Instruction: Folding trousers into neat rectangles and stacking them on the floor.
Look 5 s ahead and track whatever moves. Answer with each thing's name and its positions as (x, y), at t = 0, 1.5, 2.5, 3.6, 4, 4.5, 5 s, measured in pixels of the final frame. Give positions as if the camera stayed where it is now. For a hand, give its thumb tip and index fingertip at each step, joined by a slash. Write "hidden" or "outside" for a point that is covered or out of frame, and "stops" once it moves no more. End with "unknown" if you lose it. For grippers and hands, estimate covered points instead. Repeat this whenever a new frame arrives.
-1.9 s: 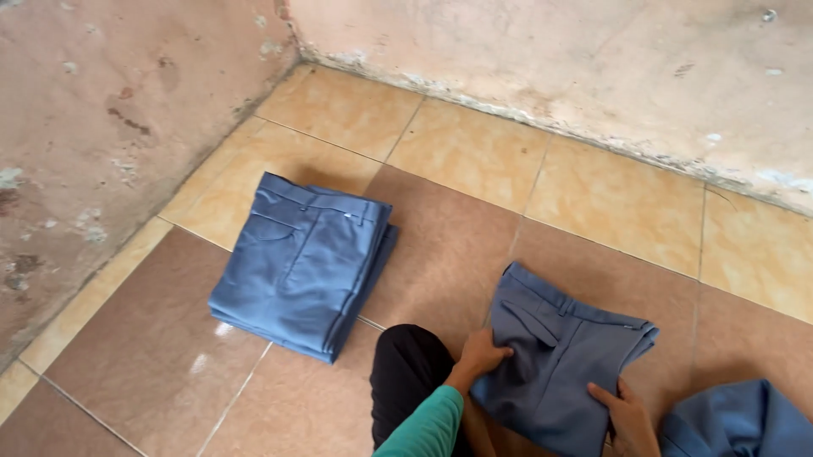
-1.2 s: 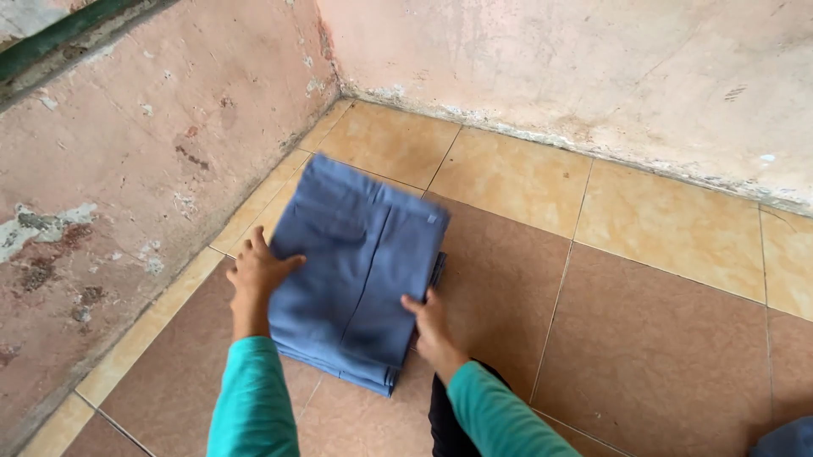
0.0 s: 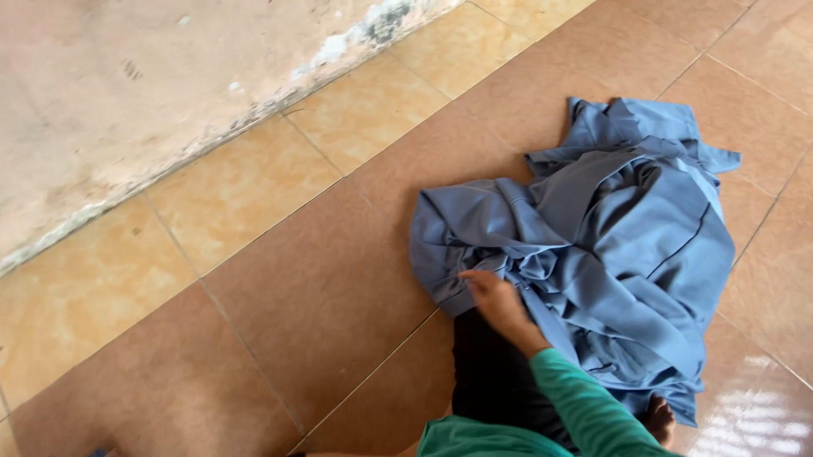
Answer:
blue-grey trousers: (480, 244) (425, 252) (415, 247) (332, 296) (277, 328) (270, 330) (277, 323)
right hand: (469, 291)/(460, 282) (397, 187)/(389, 160) (376, 234)/(379, 246) (385, 340)/(367, 330) (446, 277)/(430, 251) (458, 250)/(467, 231) (460, 246)/(465, 229)

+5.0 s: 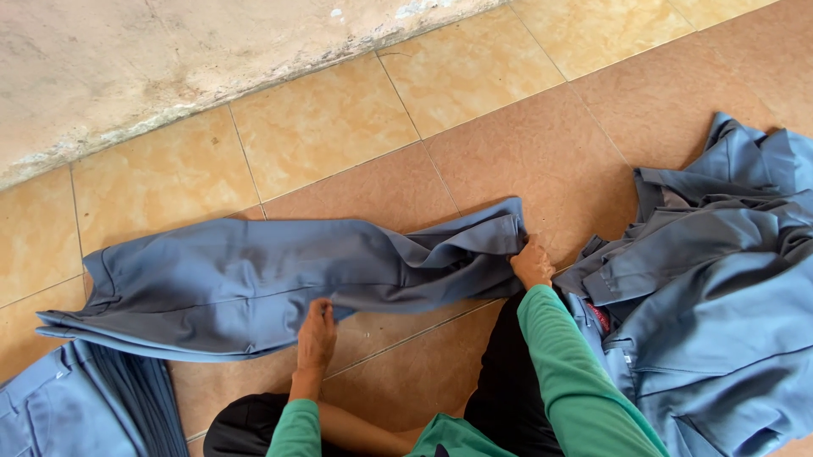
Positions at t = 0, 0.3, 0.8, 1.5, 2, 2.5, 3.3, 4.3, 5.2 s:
blue-grey trousers: (305, 279) (306, 273) (307, 273) (310, 260) (313, 255) (298, 262) (313, 259) (373, 247) (344, 246)
left hand: (330, 310)/(328, 304) (313, 253)/(312, 252) (294, 242)/(294, 240) (263, 244)/(263, 244) (287, 266)/(282, 262) (282, 277)/(278, 271) (306, 325)/(303, 320) (362, 300)/(355, 286) (188, 309)/(150, 317)
right hand: (515, 258)/(526, 240) (521, 254)/(528, 242) (525, 222)/(537, 216) (469, 177)/(480, 168) (482, 204)/(488, 190) (467, 174)/(468, 161) (511, 182)/(505, 169) (572, 220)/(586, 220) (567, 245)/(570, 246)

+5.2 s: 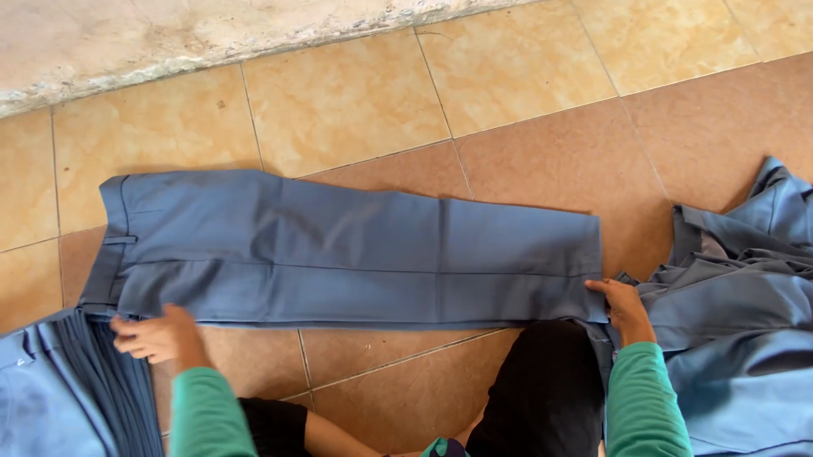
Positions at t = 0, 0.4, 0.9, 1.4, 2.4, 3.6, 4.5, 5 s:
blue-grey trousers: (349, 258) (362, 253) (369, 252) (357, 259) (314, 291) (324, 276) (363, 330) (359, 331)
left hand: (168, 309)/(124, 317) (411, 315)/(413, 305) (411, 318)/(405, 323) (416, 334)/(412, 302) (486, 392)/(479, 361) (317, 286)/(327, 275) (438, 408)/(433, 365) (319, 378)/(313, 376)
right hand: (591, 284)/(593, 284) (613, 278)/(620, 278) (600, 286)/(613, 281) (571, 274)/(596, 267) (402, 288)/(419, 221) (476, 304)/(489, 292) (449, 311)/(460, 291) (400, 370)/(400, 345)

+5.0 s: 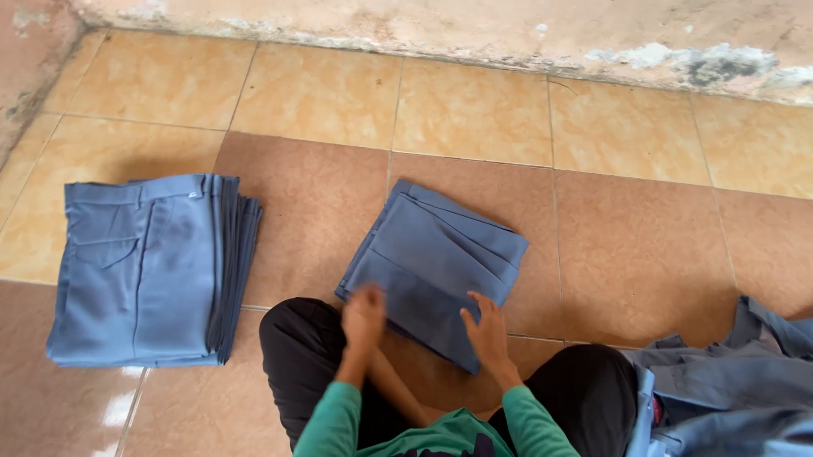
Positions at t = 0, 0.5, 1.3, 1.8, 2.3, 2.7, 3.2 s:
blue-grey trousers: (434, 270) (437, 264) (460, 258) (464, 249) (441, 278) (443, 279) (459, 275)
left hand: (384, 298)/(379, 296) (383, 260)/(371, 253) (393, 292)/(379, 287) (391, 260)/(394, 267) (393, 286)/(364, 286) (381, 278)/(365, 274) (392, 276)/(377, 263)
right hand: (460, 311)/(466, 291) (455, 350)/(461, 310) (500, 332)/(513, 328) (536, 316)/(536, 314) (500, 304)/(511, 303) (503, 295)/(513, 297) (526, 241)/(534, 249)

